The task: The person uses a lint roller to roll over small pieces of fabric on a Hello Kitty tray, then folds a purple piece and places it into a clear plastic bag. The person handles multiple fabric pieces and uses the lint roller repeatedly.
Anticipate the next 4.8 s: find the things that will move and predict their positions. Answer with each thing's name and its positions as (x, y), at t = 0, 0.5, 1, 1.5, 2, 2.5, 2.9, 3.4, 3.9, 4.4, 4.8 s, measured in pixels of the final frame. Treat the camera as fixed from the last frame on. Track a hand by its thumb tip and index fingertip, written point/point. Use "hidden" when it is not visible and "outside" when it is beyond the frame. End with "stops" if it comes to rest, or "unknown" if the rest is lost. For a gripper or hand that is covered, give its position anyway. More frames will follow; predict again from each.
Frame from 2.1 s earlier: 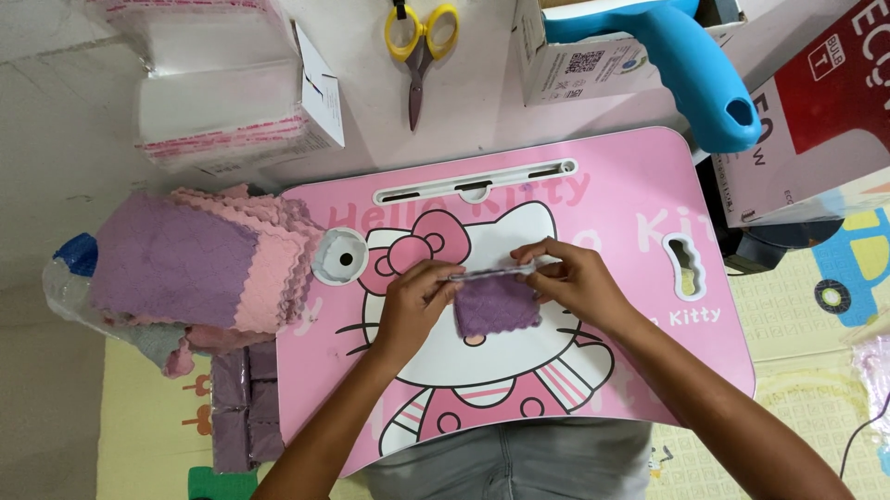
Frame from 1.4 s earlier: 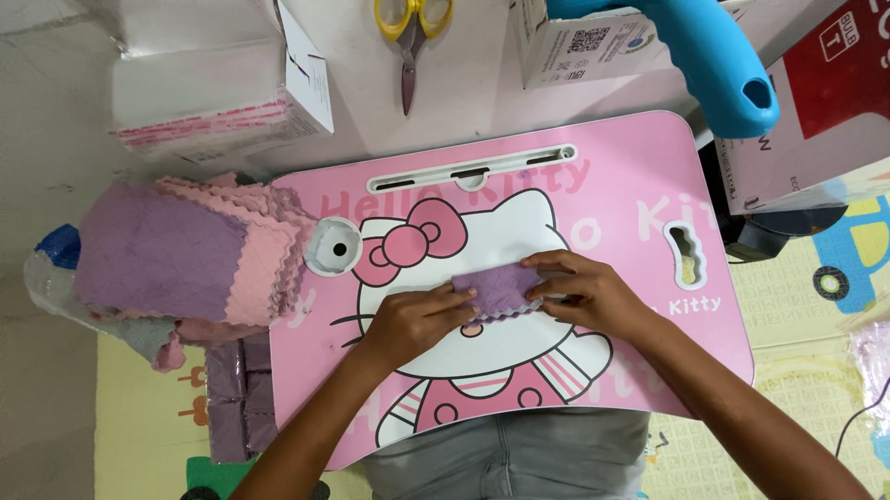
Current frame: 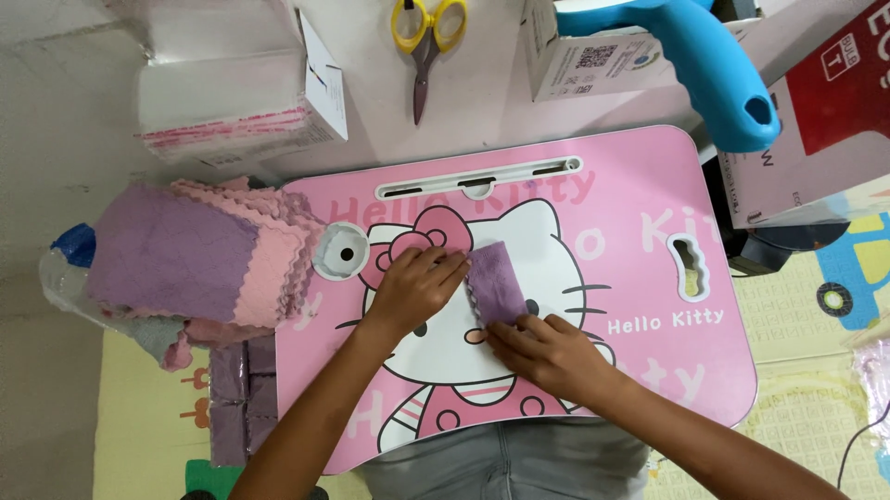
folded purple cloth: (495, 285) (498, 285) (499, 281) (500, 279) (497, 278) (501, 301) (495, 274) (497, 302) (492, 271) (491, 302) (494, 298)
blue lint roller: (681, 31) (681, 31) (685, 22) (757, 71) (575, 344) (530, 287) (548, 328) (529, 317) (523, 324) (524, 321) (524, 294)
left hand: (455, 263)/(467, 264) (456, 268)/(470, 262) (443, 263)/(469, 254) (440, 260)/(470, 252) (447, 262)/(470, 256) (440, 260)/(459, 255) (436, 266)/(472, 260) (429, 260)/(452, 253) (438, 265)/(466, 254) (434, 264)/(461, 259) (432, 267)/(458, 265)
right hand: (501, 348)/(490, 341) (639, 211)/(635, 170) outside (798, 169)/(781, 99) (604, 385)/(584, 369) (555, 318)/(533, 301) (572, 369)/(559, 348) (547, 354)/(531, 335) (538, 365)/(526, 342) (529, 364)/(523, 335) (533, 335)/(524, 305)

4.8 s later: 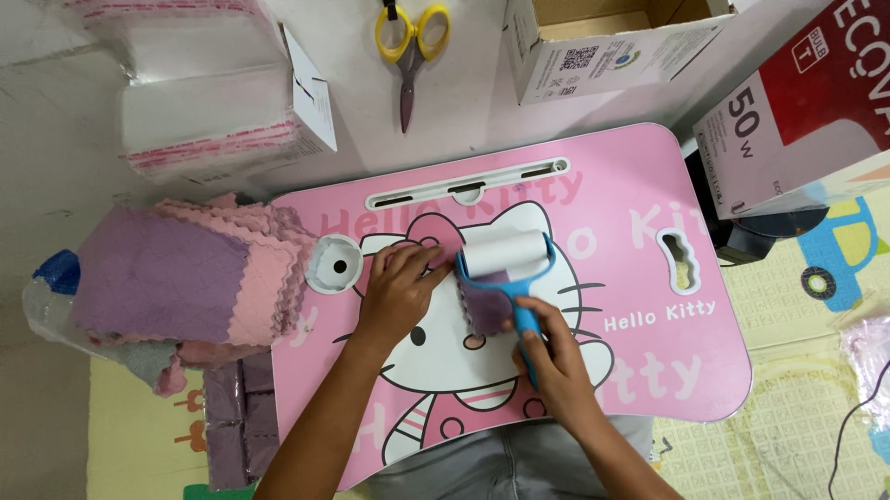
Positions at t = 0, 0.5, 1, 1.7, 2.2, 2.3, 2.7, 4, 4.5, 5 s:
blue lint roller: (516, 290) (556, 338) (515, 291) (519, 299) (545, 358) (550, 370) (596, 334) (563, 363) (518, 296) (575, 293)
left hand: (424, 270)/(450, 266) (427, 268)/(453, 262) (428, 272)/(452, 267) (421, 269)/(454, 263) (427, 266)/(449, 261) (425, 269)/(447, 259) (464, 282)/(503, 274) (411, 292)/(446, 275) (430, 300)/(446, 284) (433, 300)/(451, 280)
right hand: (528, 330)/(516, 301) (591, 369)/(567, 353) (555, 314)/(525, 305) (530, 340)/(520, 311) (563, 396)/(547, 380) (571, 412)/(554, 393) (611, 377)/(597, 354) (583, 407)/(567, 387) (537, 332)/(520, 306) (619, 314)/(592, 308)

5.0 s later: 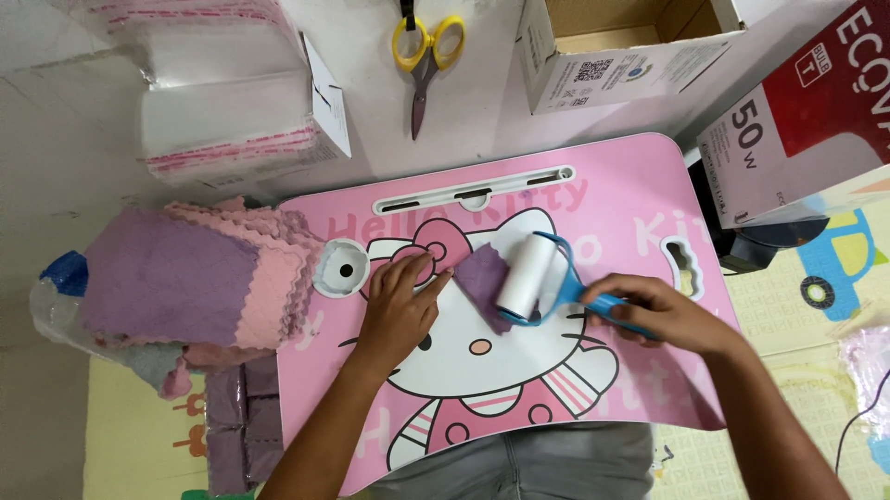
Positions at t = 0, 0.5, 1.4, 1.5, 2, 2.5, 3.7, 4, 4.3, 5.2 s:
folded purple cloth: (485, 282) (507, 291) (493, 301) (494, 296) (484, 280) (505, 301) (490, 292) (492, 300) (494, 283) (504, 301)
blue lint roller: (570, 287) (512, 266) (540, 303) (527, 282) (555, 342) (523, 277) (517, 272) (537, 310) (562, 349) (666, 8)
right hand: (613, 308)/(586, 303) (555, 268)/(525, 272) (558, 336)/(540, 321) (542, 314)/(527, 296) (573, 380)/(556, 365) (561, 293)/(532, 284) (529, 306)/(516, 287) (552, 347)/(536, 332) (581, 388)/(565, 370) (713, 30)/outside

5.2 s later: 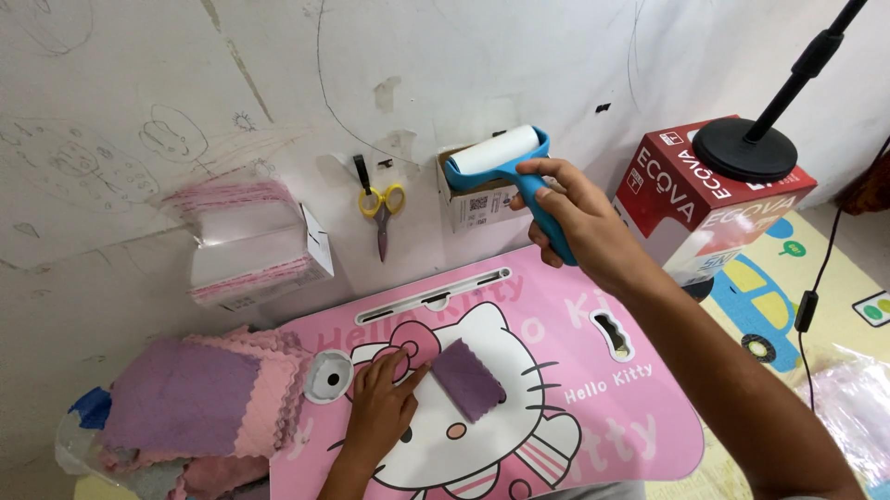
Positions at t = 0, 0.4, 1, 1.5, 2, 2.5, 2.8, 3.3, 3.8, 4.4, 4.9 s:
clear plastic bag: hidden hidden hidden hidden (260, 233) (262, 225) (254, 216) (243, 221) (392, 364) (424, 391) (432, 396)
left hand: (409, 392)/(430, 362) (409, 394)/(429, 366) (372, 364)/(370, 340) (285, 282)/(272, 256) (243, 242)/(241, 225) (231, 205)/(228, 195) (221, 196)/(219, 190) (215, 222)/(215, 220) (377, 388)/(373, 369) (415, 403)/(406, 367) (426, 398)/(429, 397)
right hand: (538, 188)/(518, 169) (526, 173)/(499, 167) (582, 247)/(583, 243) (501, 353)/(494, 346) (502, 355)/(496, 346) (501, 354)/(495, 346) (501, 354)/(495, 345) (505, 350)/(498, 341) (492, 386)/(489, 336) (456, 402)/(454, 391) (456, 401)/(452, 380)

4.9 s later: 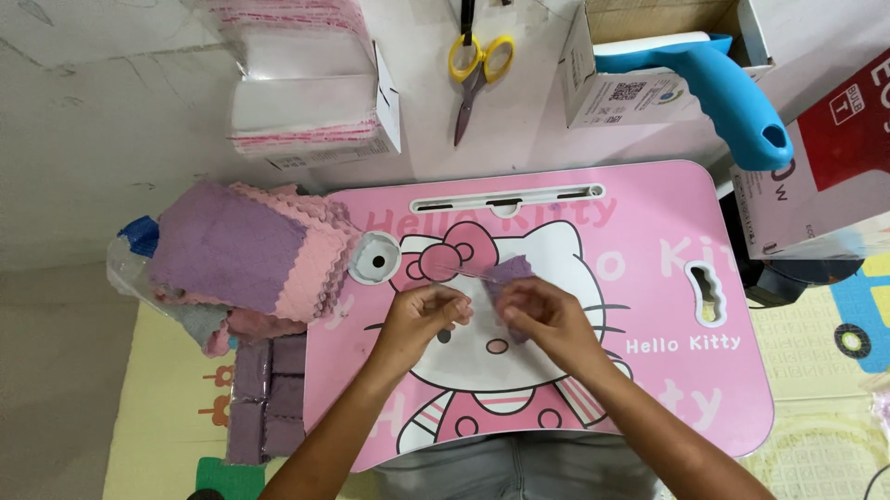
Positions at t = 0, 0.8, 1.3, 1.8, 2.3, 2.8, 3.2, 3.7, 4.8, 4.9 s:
folded purple cloth: (512, 287) (514, 300) (517, 305) (577, 262) (521, 276) (514, 294) (519, 305) (510, 320) (497, 313) (497, 310)
clear plastic bag: (473, 303) (472, 308) (472, 313) (475, 314) (486, 325) (485, 326) (485, 324) (491, 317) (496, 306) (495, 303)
left hand: (466, 304)/(469, 302) (466, 305)/(470, 302) (467, 309)/(471, 302) (474, 313)/(478, 304) (492, 321)/(494, 312) (486, 315)/(491, 302) (477, 301)/(486, 299) (483, 306)/(493, 301) (491, 288)/(497, 275) (488, 286)/(494, 273)
right hand: (498, 314)/(498, 292) (514, 324)/(532, 277) (510, 332)/(525, 272) (569, 266)/(574, 248) (515, 285)/(518, 264) (516, 301)/(516, 284) (520, 300)/(522, 301) (512, 317)/(513, 313) (514, 300)/(496, 281) (516, 302)/(500, 276)

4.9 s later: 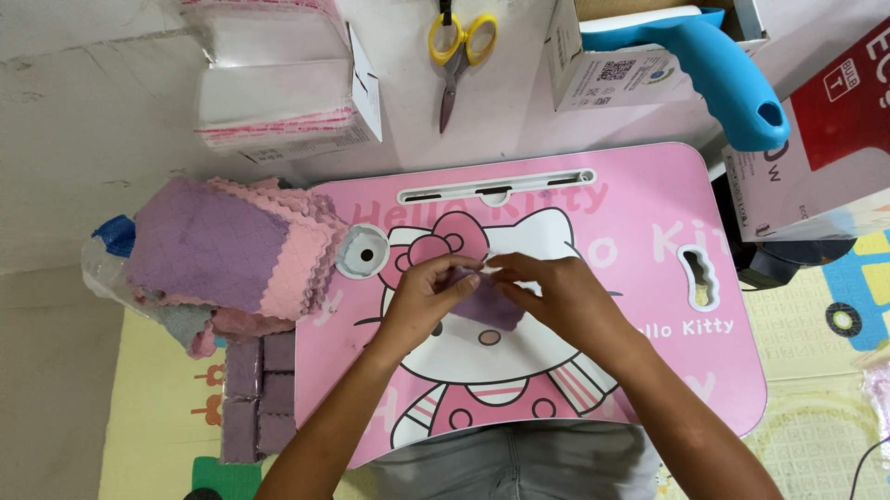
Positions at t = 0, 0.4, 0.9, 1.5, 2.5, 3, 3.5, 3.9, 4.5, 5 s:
folded purple cloth: (487, 301) (489, 278) (494, 275) (491, 278) (491, 279) (494, 284) (493, 291) (505, 291) (498, 282) (497, 283)
clear plastic bag: (485, 294) (490, 266) (494, 261) (491, 261) (492, 258) (494, 262) (493, 267) (504, 272) (496, 257) (497, 260)
left hand: (478, 277)/(484, 263) (467, 258)/(479, 246) (470, 260)/(476, 231) (470, 261)/(457, 215) (475, 264)/(458, 219) (474, 262)/(467, 227) (468, 267)/(463, 236) (475, 277)/(470, 249) (469, 267)/(468, 238) (480, 271)/(453, 224)
right hand: (506, 292)/(489, 267) (520, 271)/(540, 223) (519, 267)/(526, 239) (518, 270)/(524, 239) (515, 276)/(525, 232) (521, 271)/(532, 221) (525, 268)/(531, 227) (535, 256)/(540, 229) (521, 266)/(527, 231) (530, 260)/(522, 247)

